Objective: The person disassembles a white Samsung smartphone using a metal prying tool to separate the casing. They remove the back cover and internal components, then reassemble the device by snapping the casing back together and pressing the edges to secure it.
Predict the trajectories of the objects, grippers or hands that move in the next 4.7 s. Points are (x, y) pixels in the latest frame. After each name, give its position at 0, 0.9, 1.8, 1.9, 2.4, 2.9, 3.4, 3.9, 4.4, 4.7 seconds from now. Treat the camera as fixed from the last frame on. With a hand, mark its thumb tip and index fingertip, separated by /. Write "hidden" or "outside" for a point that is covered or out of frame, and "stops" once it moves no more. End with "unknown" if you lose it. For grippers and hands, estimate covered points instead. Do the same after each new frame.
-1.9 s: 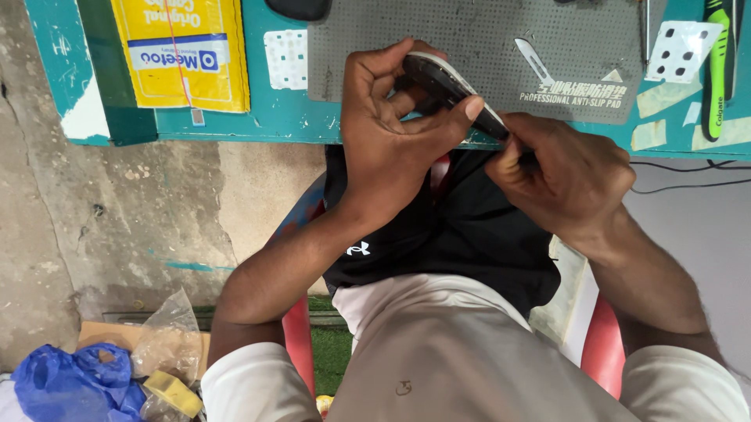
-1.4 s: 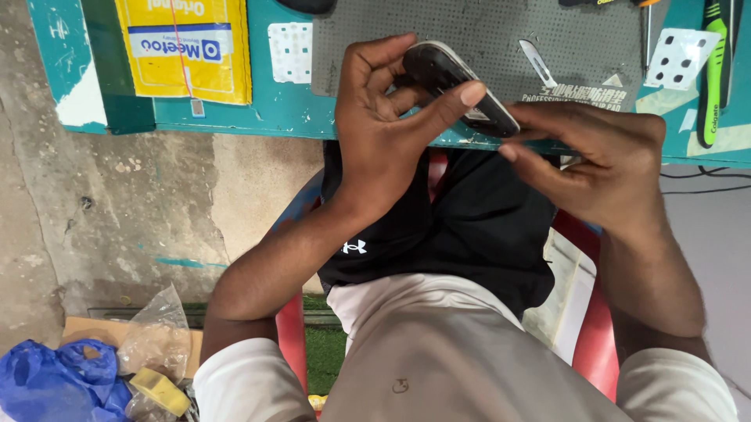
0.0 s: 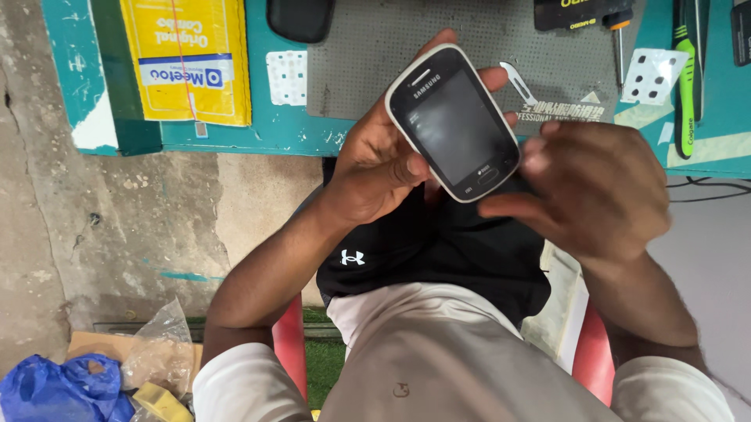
white Samsung smartphone: (452, 123) (452, 123) (504, 143) (514, 117) (445, 112) (445, 119) (447, 121) (448, 113) (402, 90) (389, 86)
left hand: (425, 164)/(442, 43) (456, 168)/(400, 54) (418, 154)/(460, 106) (418, 145)/(444, 74) (450, 134)/(409, 46) (453, 143)/(409, 56) (453, 146)/(409, 59) (454, 155)/(407, 58) (416, 127)/(346, 64) (406, 125)/(331, 84)
right hand: (484, 205)/(528, 152) (468, 163)/(496, 149) (529, 148)/(576, 124) (528, 140)/(584, 119) (462, 179)/(487, 145) (478, 162)/(477, 134) (477, 158)/(480, 137) (497, 149)/(484, 132) (541, 108)/(555, 80) (517, 107)/(528, 99)

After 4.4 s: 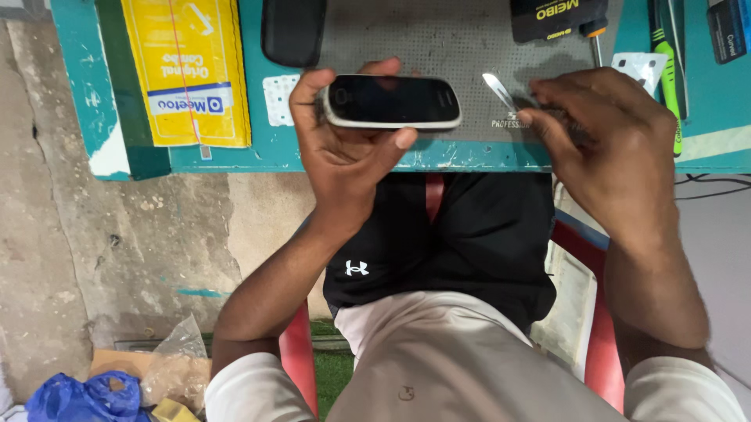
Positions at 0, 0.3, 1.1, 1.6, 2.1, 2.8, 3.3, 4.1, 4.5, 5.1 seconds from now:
white Samsung smartphone: (392, 102) (380, 99) (388, 81) (388, 77) (398, 78) (393, 64) (412, 73) (405, 75) stops
metal prying blade: (501, 94) (495, 93) (498, 89) (514, 98) (519, 103) (522, 176) (523, 130) (494, 142) (510, 178) (515, 157)
left hand: (407, 136)/(338, 80) (398, 135)/(325, 99) (396, 123)/(340, 71) (386, 110)/(359, 61) (393, 105)/(372, 62) (381, 90)/(366, 44) (404, 100)/(384, 45) (397, 95)/(379, 48) (394, 94)/(376, 47) (400, 99)/(371, 45)
right hand: (526, 113)/(537, 86) (506, 112)/(516, 104) (505, 100)/(515, 96) (530, 111)/(542, 103) (503, 161)/(530, 109) (513, 180)/(523, 164) (531, 145)/(540, 128) (487, 195)/(507, 139) (515, 170)/(519, 163) (520, 165)/(534, 144)

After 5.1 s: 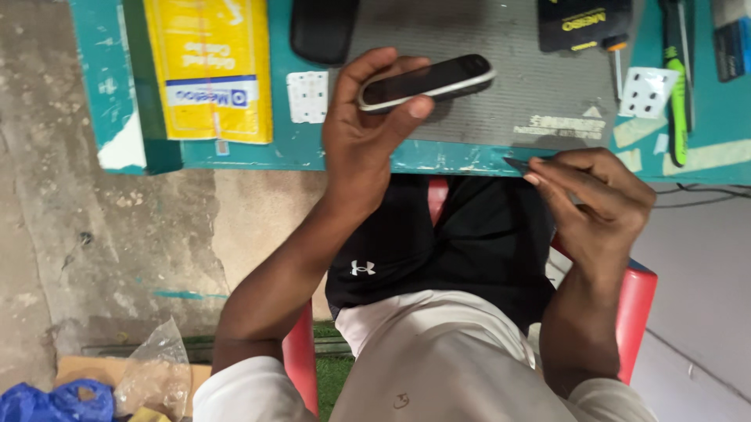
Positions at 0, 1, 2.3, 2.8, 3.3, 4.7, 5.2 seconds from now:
white Samsung smartphone: (426, 83) (471, 122) (475, 123) (479, 130) (483, 140) (477, 159) (486, 151)
metal prying blade: (522, 166) (511, 136) (509, 124) (512, 128) (520, 139) hidden (526, 165)
left hand: (422, 107)/(396, 55) (456, 128)/(454, 107) (470, 141)/(464, 117) (476, 149)/(474, 119) (466, 162)/(481, 131) (450, 168)/(488, 157) (440, 162)/(480, 142)
right hand: (526, 174)/(541, 155) (528, 146)/(534, 153) (513, 135)/(528, 137) (518, 133)/(530, 132) (527, 137)/(547, 136) (518, 181)/(520, 163) (528, 164)/(545, 173)

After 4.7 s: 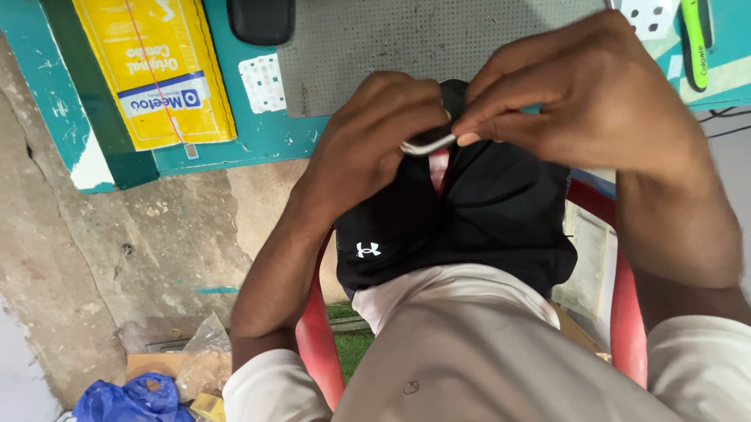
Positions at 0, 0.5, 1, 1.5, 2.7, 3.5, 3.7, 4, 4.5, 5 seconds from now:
white Samsung smartphone: (437, 120) (445, 108) (445, 106) (445, 104) (440, 116) (436, 99) (432, 100) (428, 98) stops
metal prying blade: hidden (484, 117) (464, 123) (461, 118) (451, 139) (554, 41) (549, 42) (535, 53) (528, 96) (688, 99)
left hand: (412, 134)/(443, 115) (403, 129)/(431, 99) (407, 126)/(430, 98) (395, 133)/(430, 102) (399, 130)/(426, 99) (409, 107)/(416, 55) (408, 107)/(412, 46) (405, 106)/(405, 45) (403, 103)/(406, 45) (397, 108)/(403, 46)
right hand: (477, 137)/(472, 117) (489, 115)/(504, 124) (472, 126)/(483, 146) (470, 122)/(479, 117) (461, 129)/(480, 118) (609, 66)/(599, 19) (573, 75)/(595, 47) (507, 121)/(546, 60) (524, 151)/(548, 112) (697, 90)/(709, 92)

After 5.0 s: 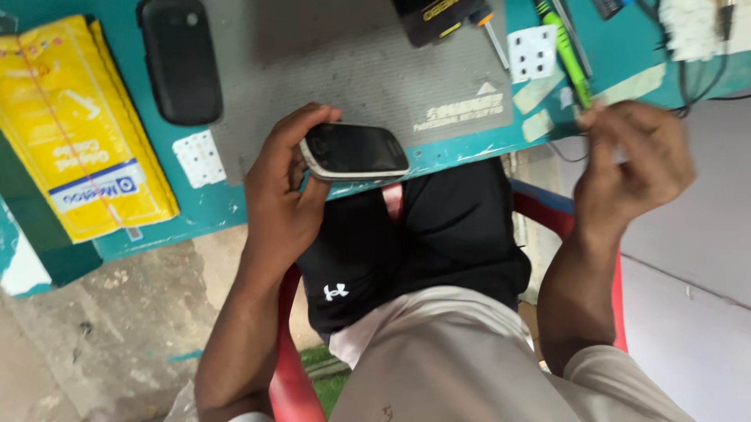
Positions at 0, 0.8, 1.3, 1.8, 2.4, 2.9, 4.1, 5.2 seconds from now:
white Samsung smartphone: (356, 151) (351, 152) (344, 160) (358, 173) (367, 162) (352, 170) (347, 165) (347, 163)
metal prying blade: (581, 115) (622, 51) (622, 51) (622, 51) (622, 51) (622, 51) hidden hidden
left hand: (332, 163)/(322, 112) (330, 169)/(306, 91) (339, 189)/(293, 86) (363, 208)/(299, 116) (374, 203)/(312, 115) (354, 186)/(301, 122) (370, 183)/(298, 117) (389, 195)/(279, 130)
right hand: (587, 106)/(594, 108) (415, 198)/(402, 124) (364, 210)/(321, 145) (394, 210)/(366, 157) (402, 197)/(379, 152) (400, 196)/(386, 168) (362, 181)/(360, 159) (388, 186)/(387, 170)

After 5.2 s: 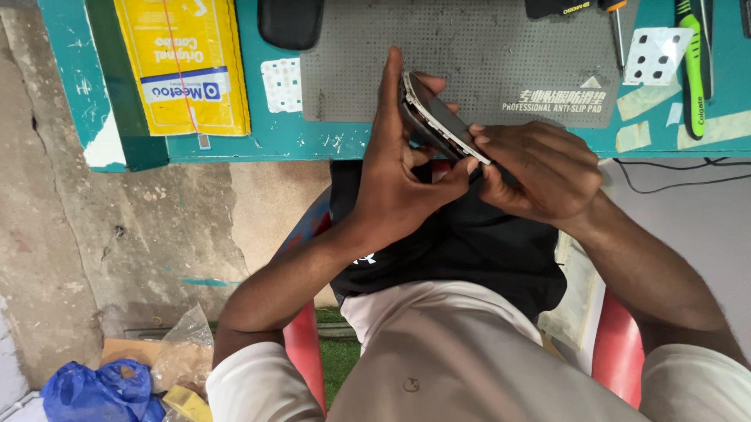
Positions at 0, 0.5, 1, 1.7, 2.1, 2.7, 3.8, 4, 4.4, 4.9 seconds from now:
white Samsung smartphone: (445, 121) (441, 125) (454, 168) (466, 175) (470, 180) (473, 177) (475, 171) (477, 175) (483, 176) (483, 170)
left hand: (473, 168)/(390, 65) (471, 166)/(388, 63) (477, 191)/(411, 105) (489, 187)/(432, 134) (493, 192)/(445, 145) (487, 189)/(455, 142) (488, 187)/(448, 124) (491, 194)/(452, 129) (500, 201)/(462, 133) (461, 182)/(464, 131)
right hand: (479, 157)/(485, 140) (485, 161)/(486, 133) (478, 184)/(484, 167) (482, 187)/(490, 169) (478, 193)/(490, 167) (488, 186)/(496, 166) (501, 188)/(509, 168) (496, 185)/(504, 171) (499, 191)/(507, 178) (514, 190)/(522, 163)

